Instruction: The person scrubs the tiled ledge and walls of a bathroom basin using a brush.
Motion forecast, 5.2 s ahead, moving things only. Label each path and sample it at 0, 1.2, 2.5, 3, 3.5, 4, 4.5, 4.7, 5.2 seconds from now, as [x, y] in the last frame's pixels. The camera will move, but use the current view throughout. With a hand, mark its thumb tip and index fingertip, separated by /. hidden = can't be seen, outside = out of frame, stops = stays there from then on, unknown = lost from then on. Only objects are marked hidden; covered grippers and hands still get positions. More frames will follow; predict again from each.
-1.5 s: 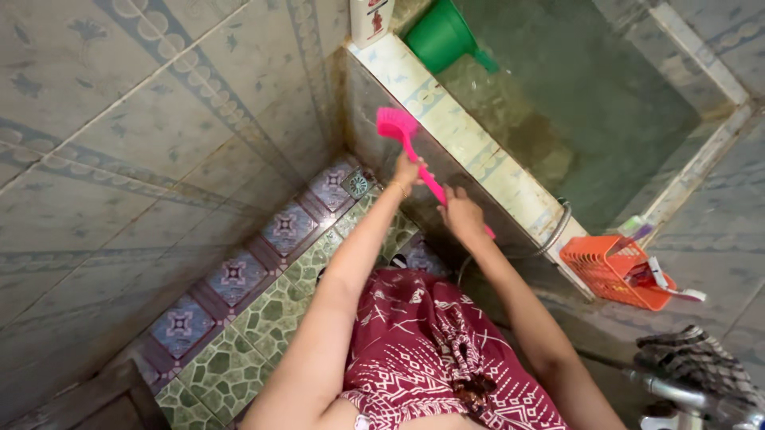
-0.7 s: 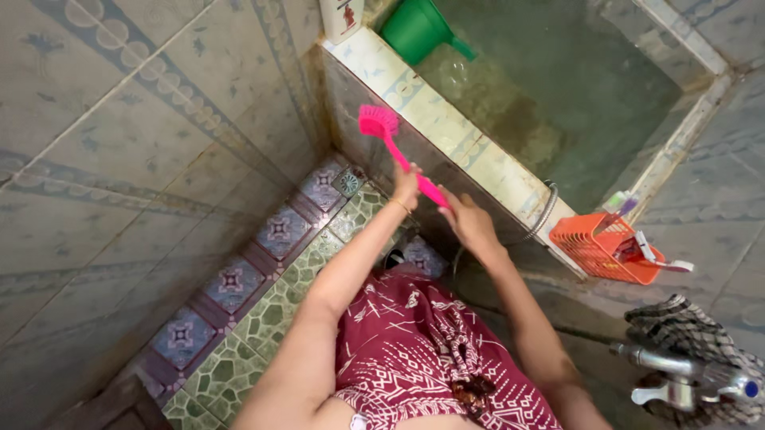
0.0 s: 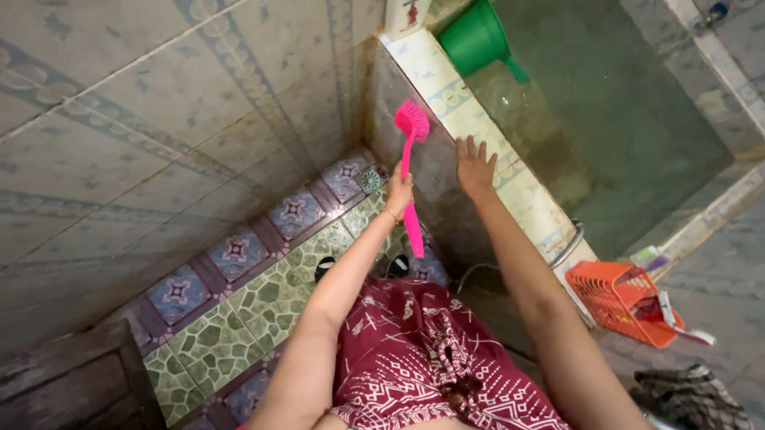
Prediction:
pink long-handled scrub brush: [405, 171] [383, 139] [403, 159] [399, 156] [392, 147] [400, 172] [382, 132] [392, 144] [397, 170]
left hand: [410, 174]/[404, 158] [389, 137]/[380, 119] [409, 152]/[402, 135] [406, 152]/[398, 136] [400, 140]/[391, 125] [407, 165]/[401, 148] [391, 124]/[384, 110] [400, 138]/[394, 123] [406, 164]/[402, 148]
right hand: [463, 160]/[460, 136] [464, 156]/[453, 127] [471, 149]/[458, 123] [471, 154]/[458, 127] [467, 155]/[454, 129] [469, 149]/[457, 123] [469, 148]/[457, 123] [469, 148]/[456, 121] [460, 148]/[450, 123]

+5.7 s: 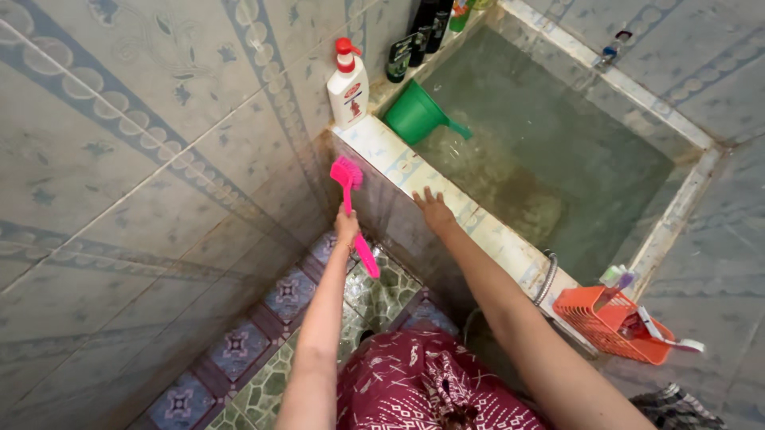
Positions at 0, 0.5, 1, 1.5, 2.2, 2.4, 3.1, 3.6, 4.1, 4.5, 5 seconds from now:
pink long-handled scrub brush: [348, 211] [371, 243] [348, 218] [342, 210] [371, 244] [363, 236] [338, 208] [364, 244] [328, 202] [349, 218] [352, 229]
left hand: [355, 204]/[349, 193] [377, 235]/[369, 219] [356, 210]/[350, 198] [349, 204]/[344, 192] [378, 240]/[370, 225] [370, 230]/[362, 214] [345, 201]/[332, 189] [371, 237]/[361, 221] [333, 195]/[320, 180] [355, 212]/[342, 196] [359, 225]/[348, 208]

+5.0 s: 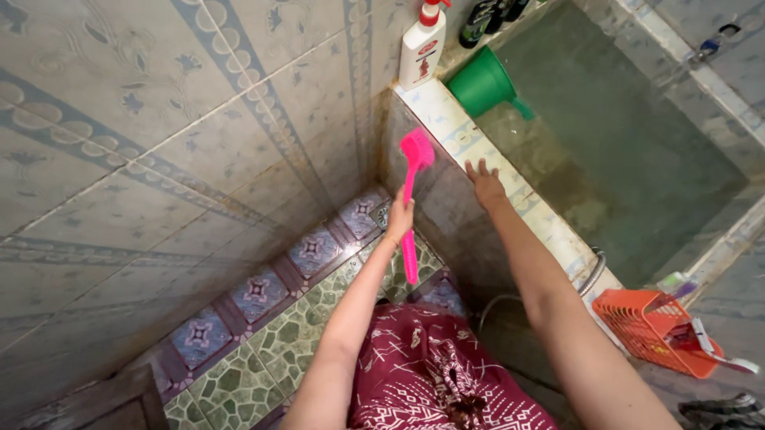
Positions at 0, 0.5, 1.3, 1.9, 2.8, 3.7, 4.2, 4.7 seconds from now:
pink long-handled scrub brush: [406, 198] [392, 174] [392, 181] [399, 200] [391, 185] [394, 190] [405, 209] [385, 178]
left hand: [413, 195]/[406, 177] [398, 171]/[386, 155] [398, 179]/[388, 164] [406, 198]/[396, 181] [397, 184]/[387, 164] [399, 186]/[386, 169] [411, 212]/[397, 191] [390, 186]/[376, 163]
right hand: [478, 179]/[462, 154] [471, 189]/[457, 166] [468, 189]/[452, 171] [466, 190]/[452, 170] [464, 190]/[452, 165] [461, 214]/[458, 170] [455, 207]/[453, 160] [455, 214]/[456, 168]

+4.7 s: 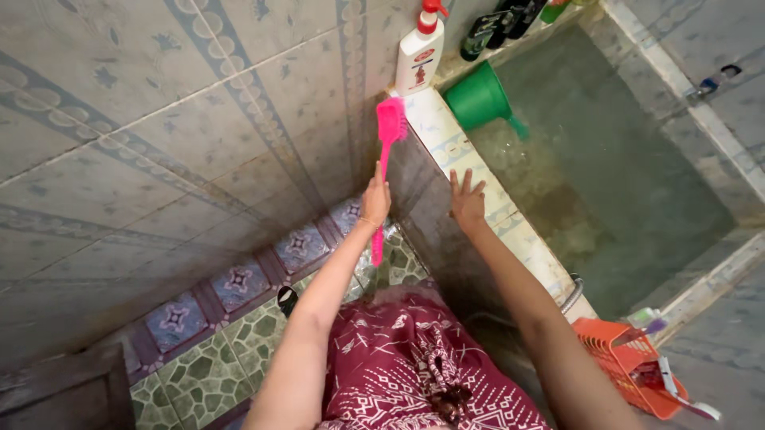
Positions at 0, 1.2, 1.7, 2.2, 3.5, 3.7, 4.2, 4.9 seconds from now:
pink long-handled scrub brush: [382, 173] [369, 171] [387, 196] [374, 166] [369, 162] [373, 166] [385, 192] [371, 154]
left hand: [387, 182]/[375, 158] [367, 177]/[371, 153] [382, 206]/[389, 180] [373, 172]/[375, 150] [371, 163]/[372, 142] [375, 170]/[376, 148] [389, 200]/[389, 176] [372, 158]/[374, 137]
right hand: [449, 216]/[454, 170] [440, 214]/[451, 167] [439, 215]/[450, 164] [440, 216]/[451, 167] [433, 211]/[451, 165] stops

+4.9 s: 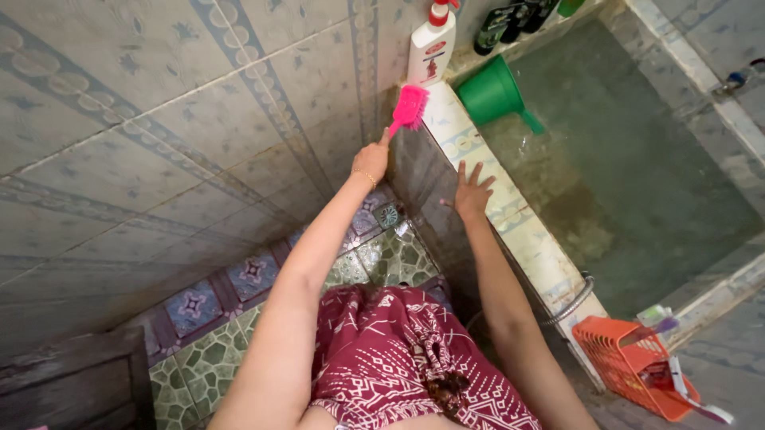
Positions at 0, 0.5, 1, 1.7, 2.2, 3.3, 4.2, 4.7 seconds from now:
pink long-handled scrub brush: [381, 146] [391, 181] [391, 178] [388, 194] [364, 146] [370, 147] [377, 157] [394, 187]
left hand: [382, 150]/[385, 129] [389, 188]/[398, 163] [392, 182]/[393, 159] [389, 202]/[390, 178] [369, 149]/[369, 129] [369, 147]/[376, 127] [383, 149]/[390, 135] [390, 192]/[398, 166]
right hand: [440, 204]/[464, 160] [440, 204]/[457, 157] [441, 207]/[458, 157] [438, 204]/[447, 158] [438, 207]/[448, 161] [448, 208]/[470, 169] stops

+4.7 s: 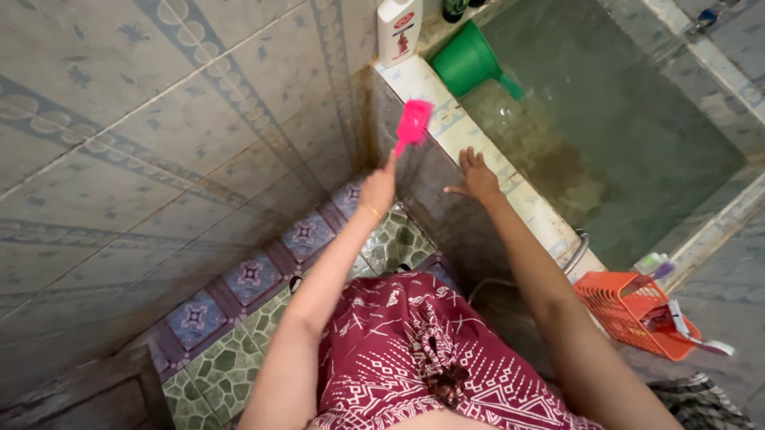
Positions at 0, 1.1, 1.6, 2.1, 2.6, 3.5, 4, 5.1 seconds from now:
pink long-handled scrub brush: [387, 171] [397, 171] [390, 152] [386, 156] [395, 175] [390, 175] [375, 153] [376, 157]
left hand: [384, 177]/[388, 149] [402, 174]/[390, 152] [395, 152]/[380, 130] [392, 152]/[375, 133] [400, 174]/[388, 155] [395, 173]/[390, 158] [379, 145]/[374, 134] [383, 150]/[371, 132]

